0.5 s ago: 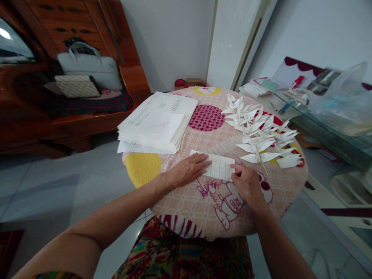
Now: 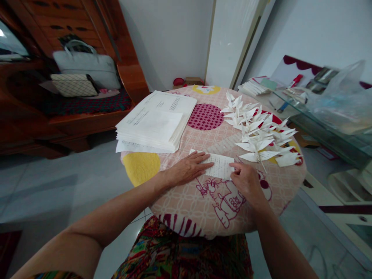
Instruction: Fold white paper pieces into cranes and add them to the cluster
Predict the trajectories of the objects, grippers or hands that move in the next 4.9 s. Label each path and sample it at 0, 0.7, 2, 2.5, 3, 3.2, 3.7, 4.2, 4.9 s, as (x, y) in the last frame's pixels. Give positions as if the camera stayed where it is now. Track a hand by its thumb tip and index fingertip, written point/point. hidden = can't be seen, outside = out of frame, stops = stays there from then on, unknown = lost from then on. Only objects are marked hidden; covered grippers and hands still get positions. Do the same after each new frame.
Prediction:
small white printed origami paper: (216, 165) (214, 162) (209, 162) (211, 162) (211, 163) (211, 163) (214, 149) (216, 156) (214, 160)
left hand: (204, 172)/(213, 165) (204, 171)/(214, 166) (182, 166)/(196, 157) (181, 165)/(192, 149) (186, 166)/(191, 144) (190, 163)/(192, 143) (193, 145)/(191, 135) (199, 147)/(200, 134) (209, 158)/(206, 140)
right hand: (236, 173)/(230, 165) (219, 175)/(218, 177) (218, 173)/(217, 171) (228, 168)/(231, 152) (230, 166)/(230, 155) (230, 164)/(233, 152) (234, 166)/(239, 148) (236, 165)/(236, 156) (227, 166)/(224, 171)

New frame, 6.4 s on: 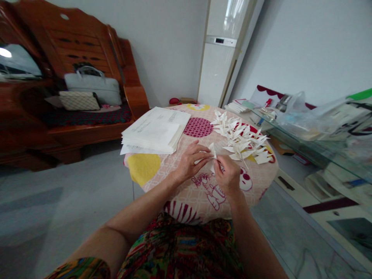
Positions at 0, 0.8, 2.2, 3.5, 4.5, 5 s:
small white printed origami paper: (213, 154) (206, 170) (203, 165) (204, 162) (204, 165) (205, 165)
left hand: (210, 160)/(213, 158) (210, 156)/(205, 158) (194, 166)/(204, 166) (197, 173)/(204, 171) (200, 164)/(205, 163) (202, 170)/(205, 162)
right hand: (217, 161)/(212, 163) (213, 161)/(211, 160) (210, 169)/(203, 169) (206, 173)/(201, 173) (209, 178)/(199, 173) (209, 181)/(200, 178)

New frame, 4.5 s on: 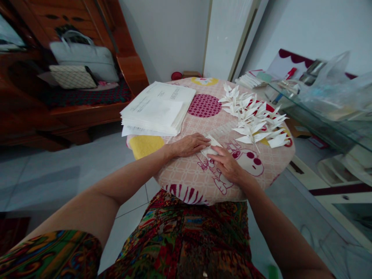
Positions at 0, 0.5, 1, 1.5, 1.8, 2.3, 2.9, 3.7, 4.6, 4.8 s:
small white printed origami paper: (210, 148) (212, 148) (210, 149) (210, 149) (212, 146) (209, 147) (211, 147) (213, 141) (217, 139) (217, 139)
left hand: (206, 147)/(212, 146) (209, 153)/(211, 144) (209, 144)/(209, 139) (207, 142)/(213, 142) (202, 162)/(211, 151) (194, 163)/(201, 152) (201, 145)/(204, 135) (210, 132)/(218, 129) (214, 142)/(214, 144) (213, 143)/(213, 146)
right hand: (216, 161)/(205, 156) (216, 165)/(206, 161) (216, 164)/(206, 161) (216, 165)/(206, 161) (217, 166)/(209, 159) (219, 166)/(216, 153) (218, 142)/(216, 136) (220, 146)/(218, 142) (221, 144)/(218, 146) (221, 144)/(219, 148)

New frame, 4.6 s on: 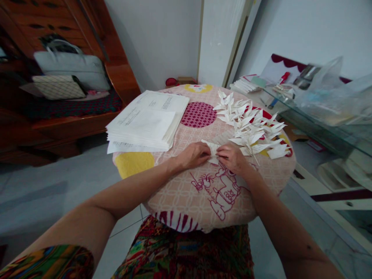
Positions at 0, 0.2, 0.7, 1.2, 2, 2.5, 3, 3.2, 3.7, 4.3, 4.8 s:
small white printed origami paper: (213, 152) (213, 152) (211, 153) (211, 153) (213, 154) (207, 153) (205, 152) (204, 152) (206, 153) stops
left hand: (209, 156)/(210, 158) (208, 157)/(209, 160) (206, 154)/(203, 156) (206, 155)/(202, 156) (207, 155)/(213, 157) (197, 154)/(203, 156) (190, 155)/(197, 159) (190, 157)/(197, 160) (192, 156)/(199, 156) (198, 157)/(197, 159) (199, 157)/(199, 158)
right hand: (218, 157)/(214, 159) (217, 157)/(216, 162) (216, 154)/(215, 157) (216, 155)/(217, 157) (219, 157)/(220, 158) (212, 157)/(211, 156) (209, 157)/(205, 156) (212, 157)/(205, 154) (214, 158)/(210, 154) (214, 156)/(212, 157) (215, 154)/(214, 157)

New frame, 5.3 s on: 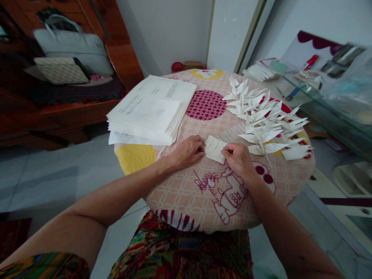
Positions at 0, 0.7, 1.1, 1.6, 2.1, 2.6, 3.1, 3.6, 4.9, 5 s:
left hand: (203, 152)/(203, 154) (203, 153)/(203, 154) (203, 153)/(203, 154) (202, 150)/(202, 155) (209, 153)/(207, 154) (207, 153)/(203, 154) (207, 151)/(202, 154) (209, 151)/(214, 151) (204, 152)/(212, 153) (203, 152)/(210, 152)
right hand: (223, 151)/(222, 156) (222, 151)/(221, 155) (223, 151)/(222, 156) (223, 151)/(221, 155) (223, 151)/(221, 154) (223, 151)/(221, 154) (223, 151)/(222, 153) (223, 151)/(222, 152) (217, 153)/(215, 150) (215, 153)/(214, 151)

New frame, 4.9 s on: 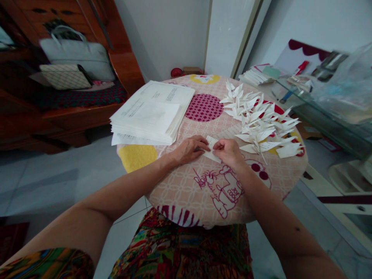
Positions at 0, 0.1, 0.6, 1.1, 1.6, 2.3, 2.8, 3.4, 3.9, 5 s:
left hand: (203, 151)/(210, 152) (201, 151)/(209, 151) (199, 150)/(208, 150) (197, 150)/(207, 149) (196, 150)/(207, 149) (201, 141)/(210, 133) (209, 144)/(214, 137) (211, 144)/(216, 138) (212, 142)/(216, 135) (210, 147)/(211, 140)
right hand: (215, 152)/(213, 150) (214, 152)/(212, 151) (211, 154)/(211, 153) (210, 153)/(209, 153) (205, 151)/(208, 152) (221, 153)/(226, 153) (220, 154)/(223, 150) (218, 146)/(221, 146) (218, 146)/(218, 147) (215, 150)/(215, 153)

